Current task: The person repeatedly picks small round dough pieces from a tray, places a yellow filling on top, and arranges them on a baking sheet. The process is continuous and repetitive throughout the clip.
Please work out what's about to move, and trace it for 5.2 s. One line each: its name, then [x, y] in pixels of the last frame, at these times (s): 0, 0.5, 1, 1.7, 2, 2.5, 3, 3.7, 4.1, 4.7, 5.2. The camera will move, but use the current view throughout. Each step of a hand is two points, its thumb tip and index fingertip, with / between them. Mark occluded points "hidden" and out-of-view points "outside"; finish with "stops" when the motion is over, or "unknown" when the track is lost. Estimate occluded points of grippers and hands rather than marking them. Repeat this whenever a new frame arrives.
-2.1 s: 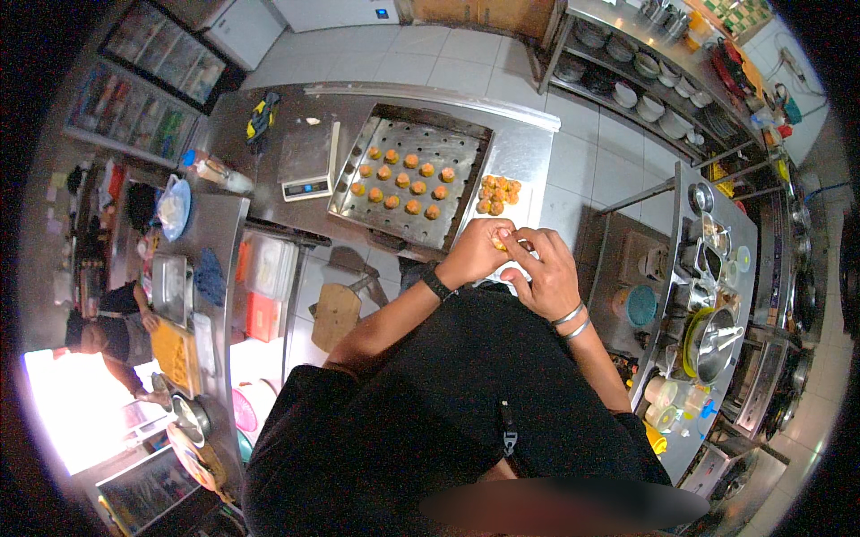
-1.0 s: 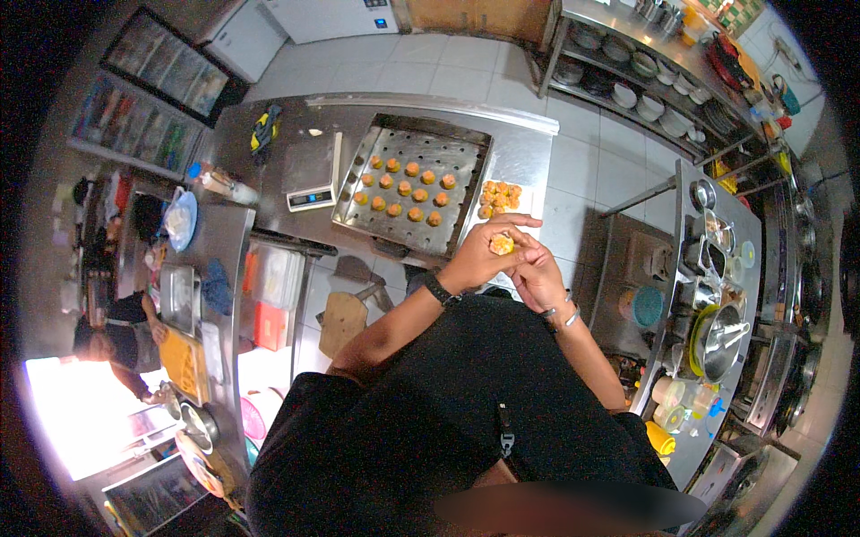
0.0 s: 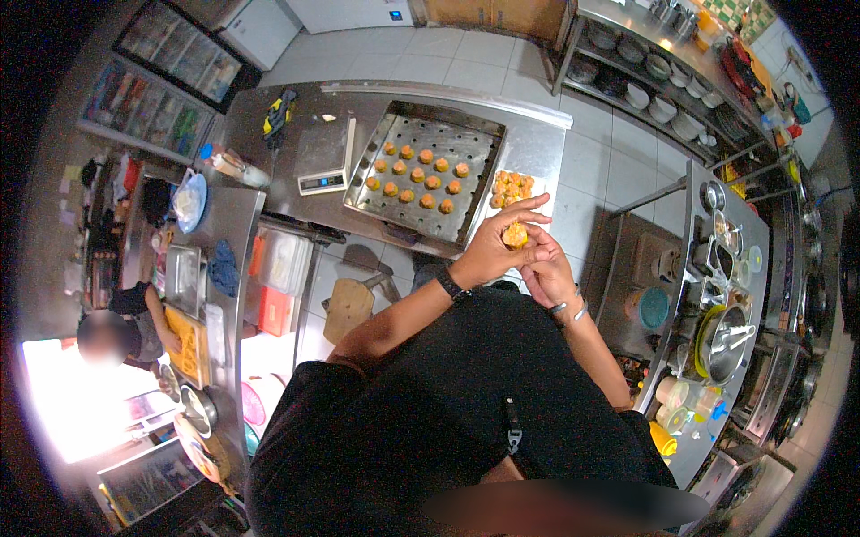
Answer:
small yellow-wrapped dumpling: [515, 235] [510, 237] [497, 228] [507, 234] [506, 234] [516, 245] [517, 242] [510, 239] [487, 221] [484, 215] [460, 193]
left hand: [546, 249]/[546, 237] [539, 246]/[541, 237] [531, 231]/[537, 233] [535, 232]/[547, 242] [535, 238]/[525, 238] [541, 244]/[525, 243] [542, 242]/[524, 242] [536, 238]/[526, 242] [476, 198]/[497, 223] [473, 199]/[503, 206] [463, 206]/[473, 193]
right hand: [522, 254]/[516, 224] [519, 257]/[514, 227] [516, 250]/[513, 228] [516, 248]/[519, 240] [549, 233]/[563, 213] [518, 246]/[549, 204] [510, 250]/[551, 198] [536, 230]/[566, 196] [506, 244]/[526, 196] [482, 227]/[489, 187] [468, 203]/[461, 183]

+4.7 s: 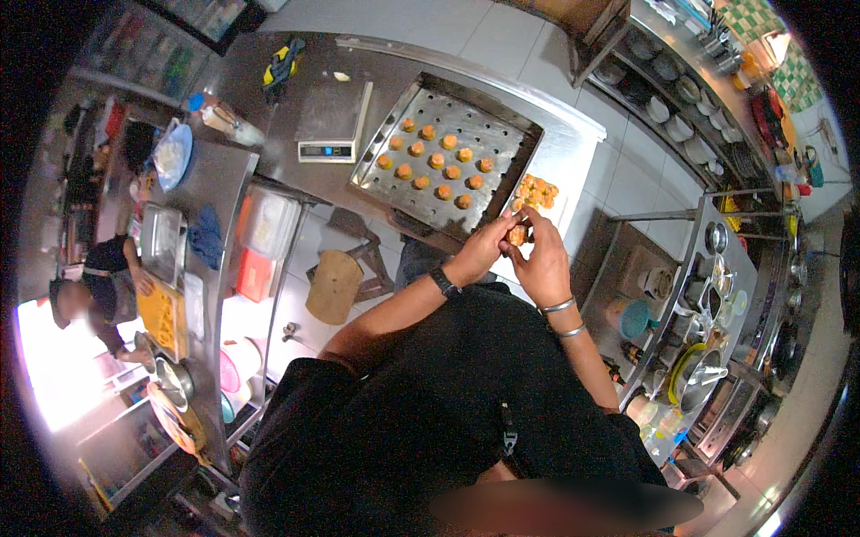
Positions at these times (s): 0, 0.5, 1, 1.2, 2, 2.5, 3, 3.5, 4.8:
small yellow-wrapped dumpling: [517, 235] [490, 200] [469, 167] [493, 149] [504, 154] [497, 148] stops
small yellow-wrapped dumpling: [547, 203] [547, 203] [547, 203] [547, 203] [547, 203] [547, 203] [547, 203] [550, 206] [556, 276]
left hand: [505, 210]/[531, 221] [488, 210]/[499, 197] [464, 166]/[477, 164] [455, 160]/[463, 156] [421, 178]/[430, 178] [428, 188]/[435, 184] [472, 215]/[477, 212] [482, 238]/[484, 229] [560, 287]/[556, 272]
right hand: [511, 245]/[529, 207] [497, 212]/[494, 189] [484, 176]/[474, 154] [501, 163]/[496, 149] [506, 158]/[508, 151] [519, 141]/[524, 129] [552, 219]/[566, 207] [545, 210]/[558, 201] [547, 314]/[559, 273]

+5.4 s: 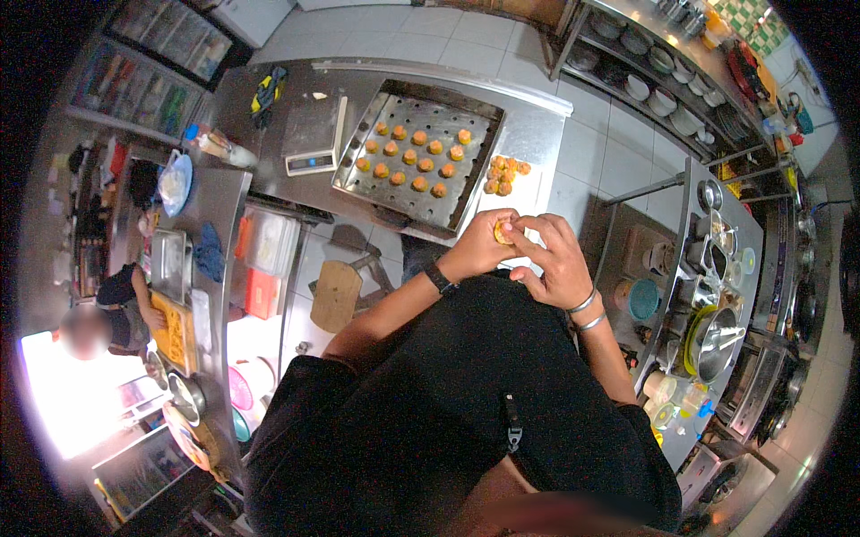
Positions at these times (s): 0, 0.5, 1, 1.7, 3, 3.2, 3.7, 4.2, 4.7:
small yellow-wrapped dumpling: [501, 231] [510, 218] [507, 192] [516, 208] [520, 219] [513, 221] [515, 210] [515, 215] [518, 217]
left hand: [529, 251]/[518, 239] [534, 235]/[525, 222] [535, 206]/[528, 202] [546, 224]/[536, 213] [544, 229]/[544, 219] [540, 233]/[541, 224] [542, 222]/[539, 220] [544, 229]/[545, 222] [544, 228]/[546, 222]
right hand: [509, 275]/[510, 229] [515, 256]/[519, 214] [529, 207]/[535, 205] [525, 224]/[523, 203] stops

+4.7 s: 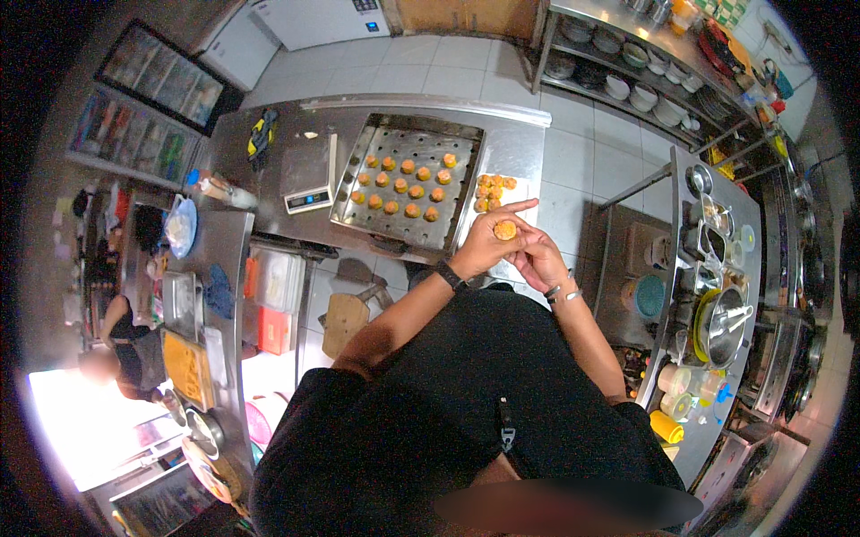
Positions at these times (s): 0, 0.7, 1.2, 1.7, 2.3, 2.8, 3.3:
left hand: [530, 236]/[531, 230] [528, 228]/[529, 228] [528, 235]/[528, 235] [531, 233]/[530, 235] [529, 230]/[526, 230] [521, 223]/[510, 227] [518, 232]/[511, 234]
right hand: [517, 238]/[505, 219] [518, 234]/[506, 218] [517, 238]/[507, 227] [518, 245]/[508, 227] [514, 239]/[505, 228] [511, 236]/[534, 225] [507, 233]/[528, 227]

